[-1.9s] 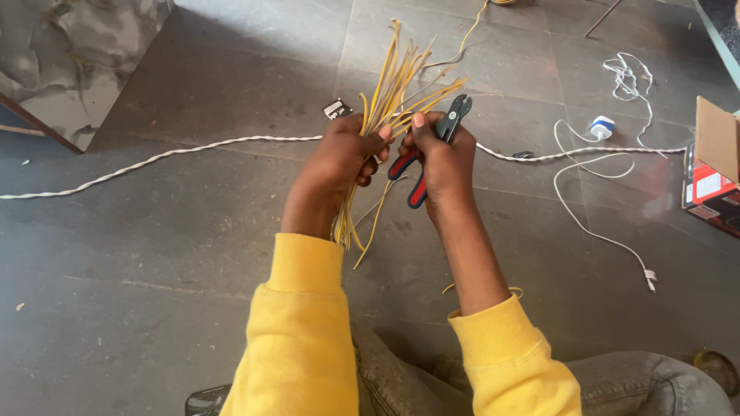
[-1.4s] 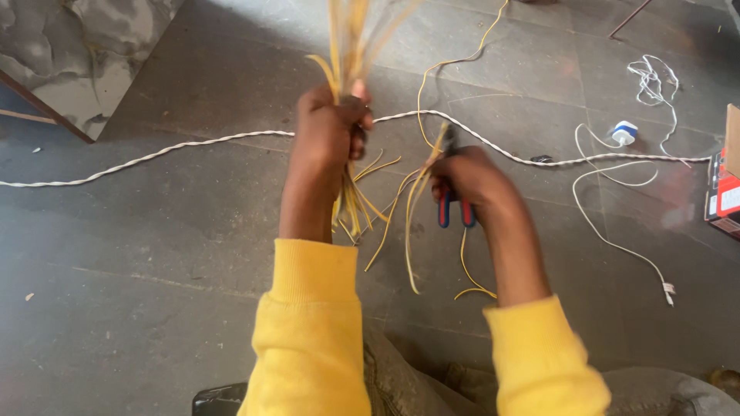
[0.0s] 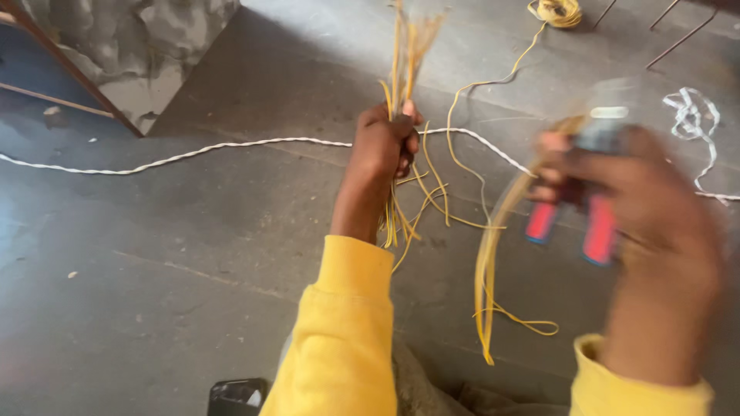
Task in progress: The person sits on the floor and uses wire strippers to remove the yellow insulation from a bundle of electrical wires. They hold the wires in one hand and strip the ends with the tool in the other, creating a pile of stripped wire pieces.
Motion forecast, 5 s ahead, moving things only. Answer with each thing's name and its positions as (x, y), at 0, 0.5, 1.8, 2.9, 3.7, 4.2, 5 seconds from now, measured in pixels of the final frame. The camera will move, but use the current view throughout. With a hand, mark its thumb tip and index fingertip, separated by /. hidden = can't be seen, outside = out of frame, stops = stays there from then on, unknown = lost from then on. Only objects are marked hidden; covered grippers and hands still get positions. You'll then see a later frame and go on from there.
wire strippers with red and blue handles: (587, 168) (550, 84) outside (593, 91) (531, 143) (582, 84) (621, 84)
bundle of cut yellow wires: (399, 127) (436, 135) (360, 117) (436, 131) (417, 131) (433, 143) (419, 132)
left hand: (412, 105)/(416, 123) (451, 115)/(456, 141) (379, 92)/(373, 112) (454, 116)/(464, 145) (428, 98)/(433, 127) (455, 121)/(452, 154) (435, 107)/(443, 130)
right hand: (556, 147)/(551, 139) (522, 42)/(517, 48) outside (550, 59)/(549, 65) (494, 125)/(499, 133) (545, 47)/(541, 56) (563, 67)/(573, 64)

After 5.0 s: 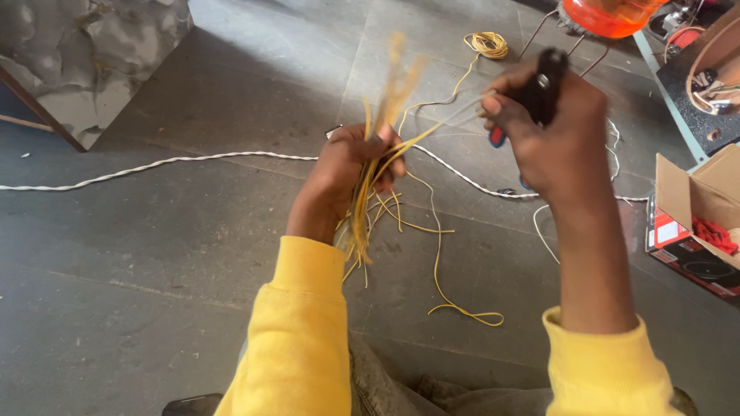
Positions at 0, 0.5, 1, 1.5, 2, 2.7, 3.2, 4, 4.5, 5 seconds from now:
wire strippers with red and blue handles: (534, 110) (488, 134) (493, 90) (543, 86) (635, 162) (471, 121) (487, 126) (456, 133) (477, 123) (696, 135)
bundle of cut yellow wires: (373, 150) (363, 130) (384, 149) (365, 139) (347, 135) (384, 149) (361, 142) (359, 145) (390, 158) (306, 125)
left hand: (386, 128)/(395, 149) (373, 112)/(383, 135) (403, 139)/(408, 165) (382, 120)/(394, 134) (361, 113)/(371, 131) (407, 136)/(420, 153) (377, 117)/(389, 134) (388, 118)/(396, 142) (410, 137)/(422, 169) (319, 100)/(339, 120)
right hand: (490, 95)/(497, 93) (456, 127)/(457, 124) (456, 59)/(456, 59) (505, 52)/(518, 43) (588, 118)/(601, 80) (438, 90)/(437, 103) (450, 105)/(454, 114) (428, 106)/(420, 106) (464, 91)/(465, 90) (695, 64)/(681, 67)

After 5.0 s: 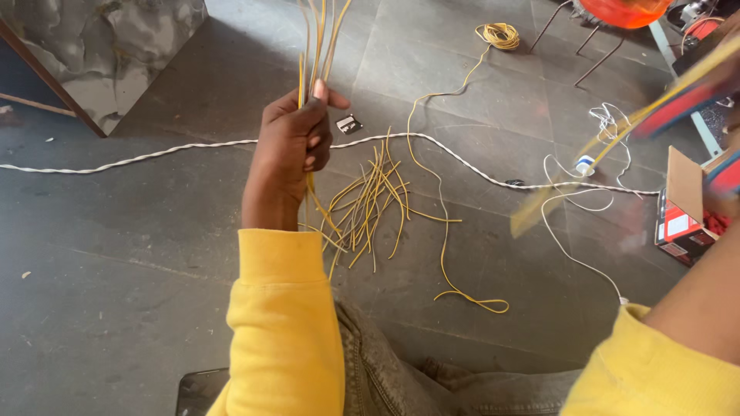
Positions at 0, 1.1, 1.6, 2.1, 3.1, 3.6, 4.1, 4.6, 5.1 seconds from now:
wire strippers with red and blue handles: (708, 121) (511, 108) (536, 101) (657, 129) (532, 126) (563, 110) (716, 125) (664, 187) (426, 170)
bundle of cut yellow wires: (310, 110) (402, 137) (406, 145) (358, 111) (411, 157) (412, 163) (397, 166) (350, 196) (350, 196)
short yellow wire piece: hidden hidden hidden hidden hidden hidden hidden (347, 103) (416, 139)
left hand: (323, 84)/(343, 106) (429, 123)/(436, 154) (442, 135)/(444, 160) (371, 91)/(391, 110) (441, 138)/(446, 188) (447, 161)/(468, 173) (424, 173)/(454, 162) (343, 88)/(368, 121) (413, 157)/(417, 162)
right hand: (710, 48)/(695, 52) (478, 71)/(470, 84) (506, 67)/(496, 71) (622, 106)/(621, 106) (503, 92)/(492, 88) (542, 74)/(535, 82) outside (623, 120)/(627, 106) (418, 138)/(407, 151)

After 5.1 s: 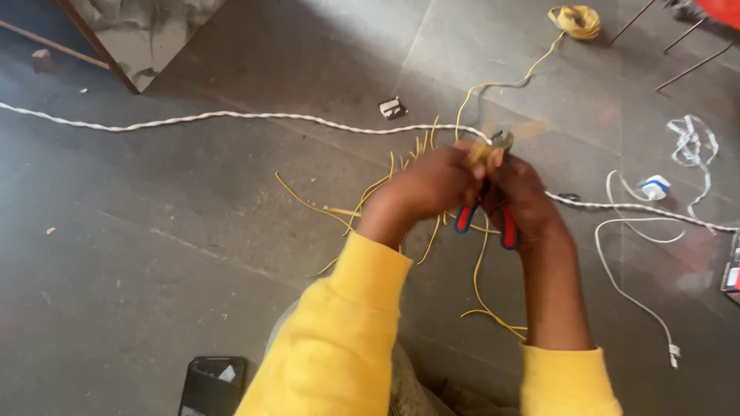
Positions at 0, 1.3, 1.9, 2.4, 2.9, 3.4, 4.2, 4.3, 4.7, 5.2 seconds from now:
wire strippers with red and blue handles: (491, 188) (526, 324) (514, 304) (523, 312) (512, 295) stops
short yellow wire piece: (486, 153) (502, 183) (491, 253) (545, 275) (515, 235) (508, 242) (517, 239) (517, 239) (527, 244) (536, 251)
left hand: (477, 171)/(480, 177) (511, 179)/(516, 176) (494, 208)/(500, 224) (519, 267)/(517, 265) (519, 251)/(516, 249) (516, 252)/(513, 250) (525, 254)/(521, 253) (525, 254)/(521, 253) (528, 263)/(525, 258) (527, 266)/(526, 260)
right hand: (489, 152)/(472, 164) (515, 316)/(518, 318) (495, 290)/(498, 288) (506, 287)/(509, 296) (494, 283)/(510, 295) (493, 286)/(511, 298) (499, 287)/(514, 301) (501, 288)/(514, 300) (496, 286)/(508, 301) (498, 288)/(507, 301)

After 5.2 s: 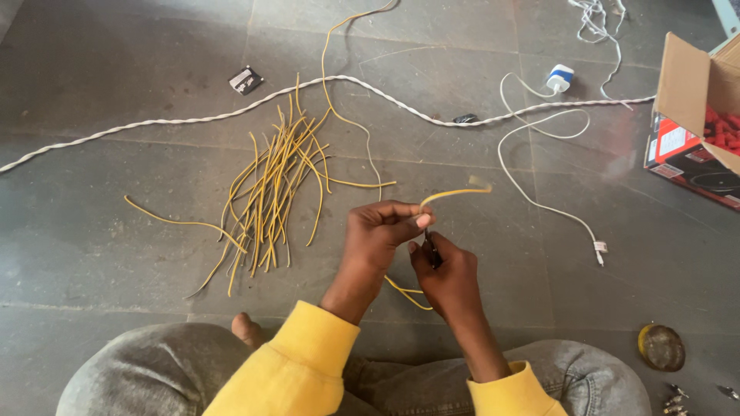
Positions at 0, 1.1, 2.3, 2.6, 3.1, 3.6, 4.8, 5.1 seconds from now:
wire strippers with red and blue handles: (431, 252) (456, 226) (464, 248) (465, 245) (490, 246) (490, 241) (488, 235) (458, 243)
short yellow wire piece: (437, 196) (420, 198) (429, 231) (444, 228) (427, 220) (427, 228) (435, 232) (423, 217)
left hand: (424, 219)/(425, 212) (439, 236)/(411, 202) (443, 227)/(448, 224) (442, 230)/(441, 216) (429, 217)/(433, 213) (434, 230)/(436, 227) (435, 234)/(439, 225) (429, 220)/(430, 214)
right hand: (412, 247)/(426, 257) (439, 236)/(445, 239) (451, 255)/(455, 247) (445, 249)/(446, 246) (464, 229)/(457, 230) (463, 222)/(463, 222) (457, 227)/(458, 231) (442, 234)/(452, 230)

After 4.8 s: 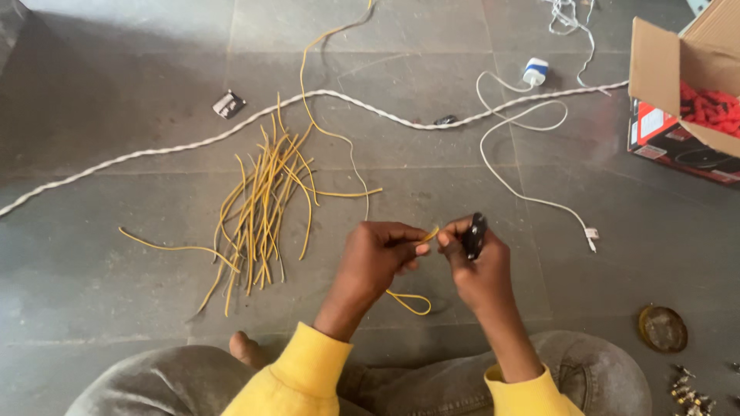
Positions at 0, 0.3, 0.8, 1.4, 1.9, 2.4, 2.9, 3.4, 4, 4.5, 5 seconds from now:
wire strippers with red and blue handles: (474, 239) (446, 249) (438, 252) (450, 253) (444, 253) (441, 249) (468, 247) (462, 242) (444, 251) (443, 250) (441, 270)
short yellow wire piece: (422, 240) (409, 226) (415, 233) (409, 231) (410, 233) (413, 248) (412, 239) (415, 228) (415, 236) (411, 242) (409, 242)
left hand: (421, 242)/(425, 233) (413, 229)/(415, 223) (420, 238)/(418, 234) (422, 237)/(424, 233) (423, 241)/(424, 239) (449, 244)/(413, 244) (413, 243)/(425, 221) (413, 228)/(416, 228) (422, 236)/(425, 236) (438, 246)/(415, 241) (406, 222)/(417, 207)
right hand: (443, 233)/(445, 237) (430, 242)/(439, 237) (418, 243)/(424, 234) (430, 241)/(441, 244) (433, 249)/(442, 247) (435, 246)/(444, 238) (440, 235)/(443, 224) (438, 233)/(447, 229) (423, 244)/(439, 249) (424, 242)/(437, 246) (427, 248)/(419, 257)

